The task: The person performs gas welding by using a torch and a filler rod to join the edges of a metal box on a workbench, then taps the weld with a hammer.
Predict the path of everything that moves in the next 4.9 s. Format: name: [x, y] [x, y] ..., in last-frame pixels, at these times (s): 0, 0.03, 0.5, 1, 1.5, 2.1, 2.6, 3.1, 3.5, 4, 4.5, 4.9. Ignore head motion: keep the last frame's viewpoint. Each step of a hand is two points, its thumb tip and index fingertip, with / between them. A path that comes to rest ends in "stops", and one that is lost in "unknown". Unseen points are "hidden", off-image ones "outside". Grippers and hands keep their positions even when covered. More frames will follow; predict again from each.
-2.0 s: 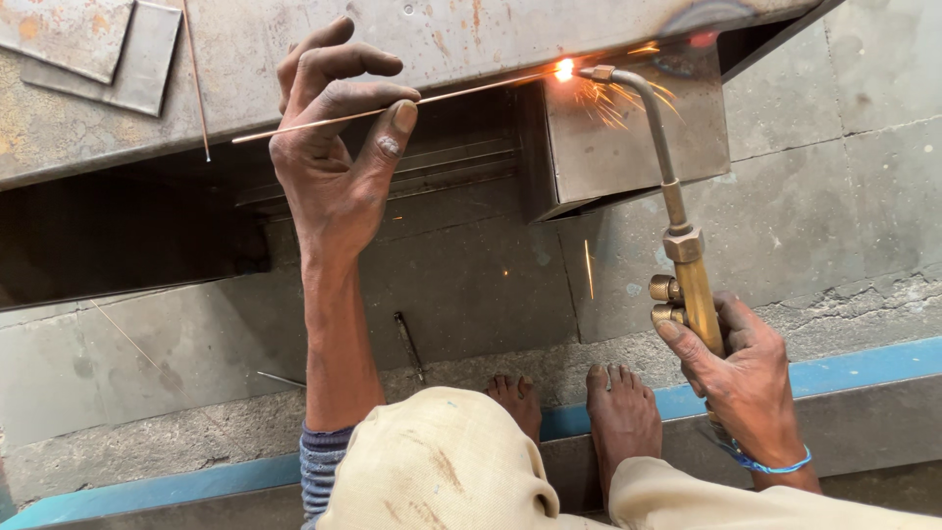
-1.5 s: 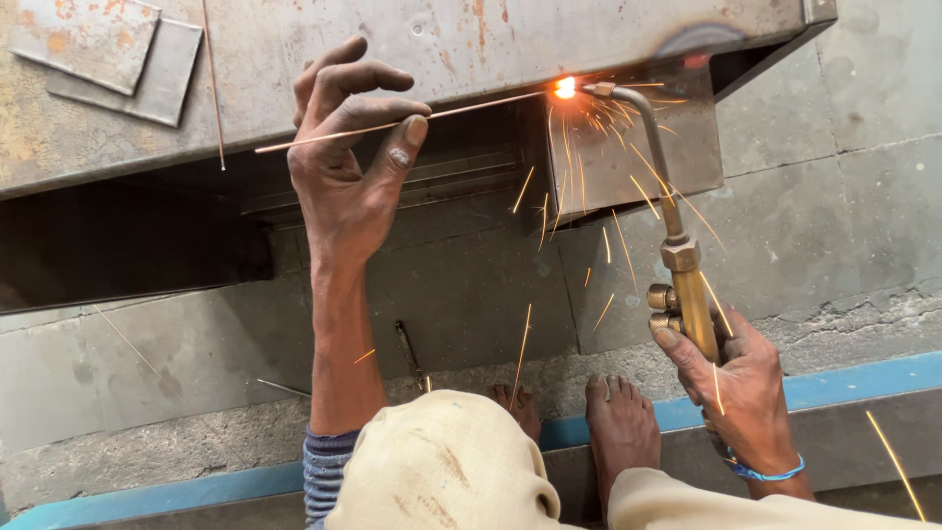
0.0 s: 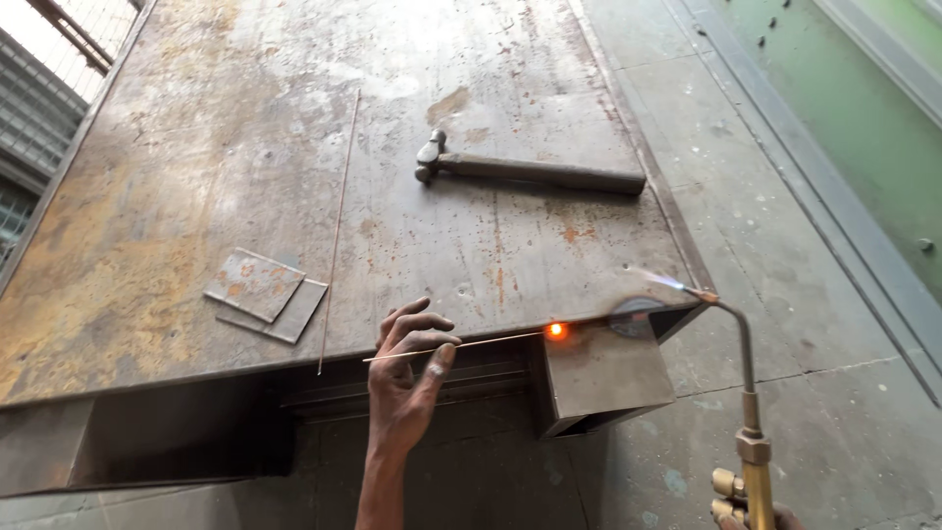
brass gas welding torch: [752, 446] [749, 447] [647, 466] [671, 462] [682, 453] [673, 448] [672, 445] [665, 452] [665, 453] [669, 453] [676, 445] [678, 441]
right hand: [705, 492]/[723, 479] [706, 494]/[725, 481] [665, 514]/[686, 499] [673, 527]/[695, 513] outside/[692, 520] [670, 522]/[681, 514] [669, 517]/[683, 516] [670, 527]/[678, 504] [667, 517]/[686, 504] [675, 520]/[690, 500] stops

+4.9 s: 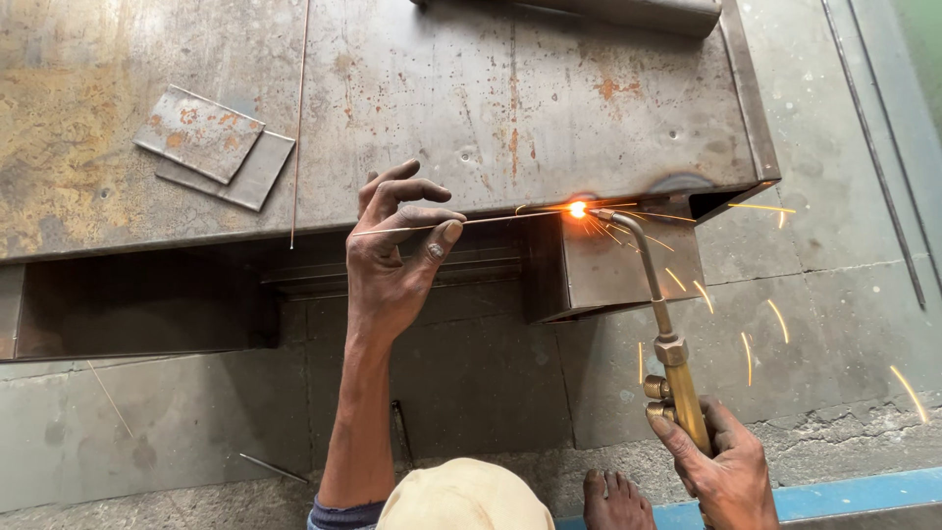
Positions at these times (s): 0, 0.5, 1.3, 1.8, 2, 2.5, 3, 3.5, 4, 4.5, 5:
short thin filler rod: [458, 222] [458, 223] [467, 252] [499, 295] [476, 268] [463, 250] [467, 252] [477, 256] [523, 292] stops
left hand: [466, 230]/[461, 222] [467, 231]/[462, 222] [481, 252]/[471, 245] [514, 300]/[509, 286] [489, 273]/[484, 265] [477, 252]/[475, 242] [481, 255]/[476, 246] [498, 257]/[490, 249] [536, 285]/[533, 281] [531, 287]/[528, 282] [537, 278]/[534, 274]

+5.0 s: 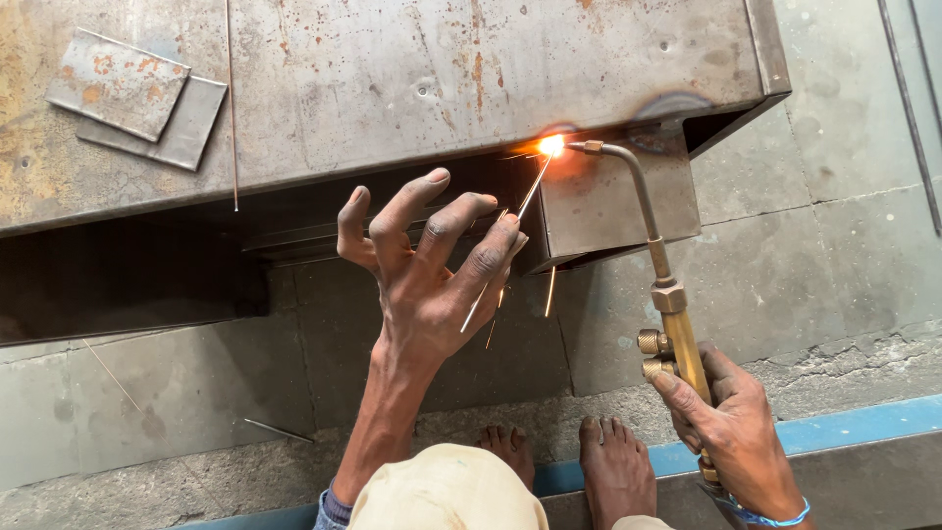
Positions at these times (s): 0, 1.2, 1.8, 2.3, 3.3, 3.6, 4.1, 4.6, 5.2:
short thin filler rod: [506, 243] [492, 237] [490, 223] [473, 231] [477, 219] [473, 217] [468, 204] stops
left hand: [526, 232]/[521, 227] [513, 223]/[506, 218] [493, 240]/[481, 240] [472, 260]/[459, 253] [470, 244]/[458, 238] [466, 238]/[457, 234] [457, 227]/[445, 220] stops

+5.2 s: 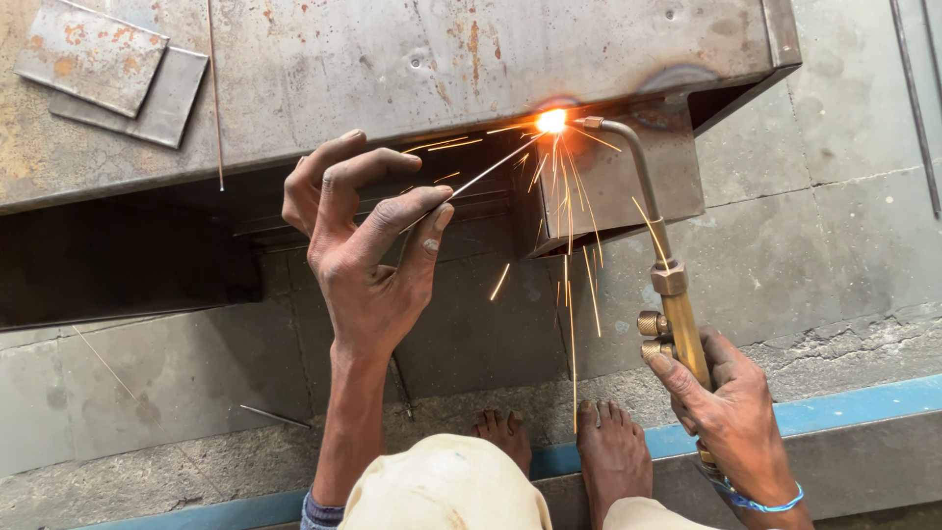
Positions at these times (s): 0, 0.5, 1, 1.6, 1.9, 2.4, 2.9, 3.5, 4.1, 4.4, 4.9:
short thin filler rod: [468, 184] [467, 181] [464, 180] [466, 181] [465, 186] [469, 186] [470, 180] [462, 166] stops
left hand: [457, 208]/[447, 201] [457, 208]/[443, 196] [456, 207]/[442, 195] [456, 210]/[446, 198] [461, 211]/[451, 195] [467, 208]/[457, 194] [464, 206]/[453, 194] [454, 188]/[443, 176] stops

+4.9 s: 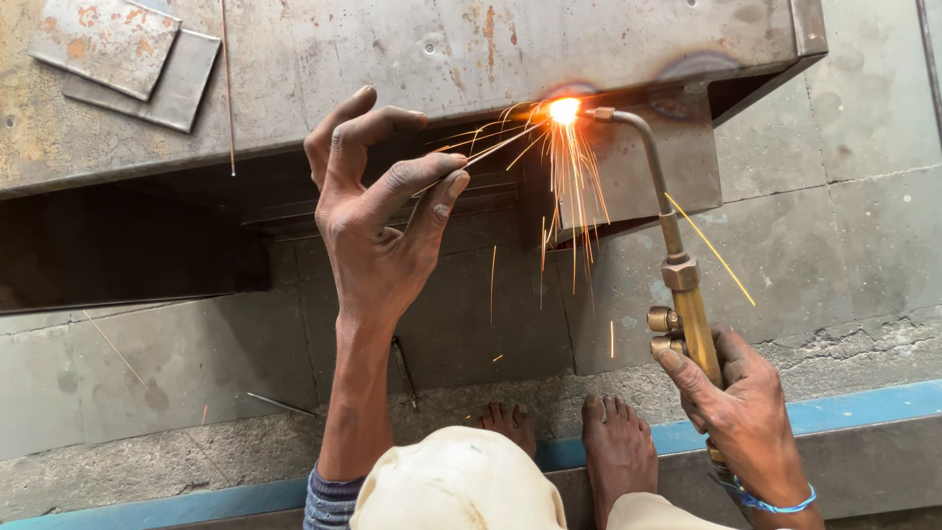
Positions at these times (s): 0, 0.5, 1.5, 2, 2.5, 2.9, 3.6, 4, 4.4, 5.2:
brass gas welding torch: [680, 274] [680, 273] [681, 272] [679, 274] [676, 274] [674, 275] [675, 275] [727, 266] [680, 262] [676, 264]
short thin filler rod: [477, 159] [480, 155] [483, 154] [487, 155] [489, 152] [490, 150] [492, 151] [501, 150] [513, 143] [504, 143]
left hand: [471, 183]/[460, 167] [473, 178]/[463, 164] [484, 175]/[475, 162] [483, 174]/[476, 159] [485, 171]/[478, 157] [487, 170]/[481, 157] [496, 170]/[483, 159] [501, 167]/[489, 157] stops
right hand: [663, 354]/[671, 355] [661, 353]/[670, 353] [663, 354]/[671, 350] [662, 355]/[669, 352] [660, 355]/[669, 354] [658, 355]/[666, 352] [659, 353]/[662, 350] [707, 356]/[693, 330] [672, 344]/[674, 332] [667, 343]/[672, 339]

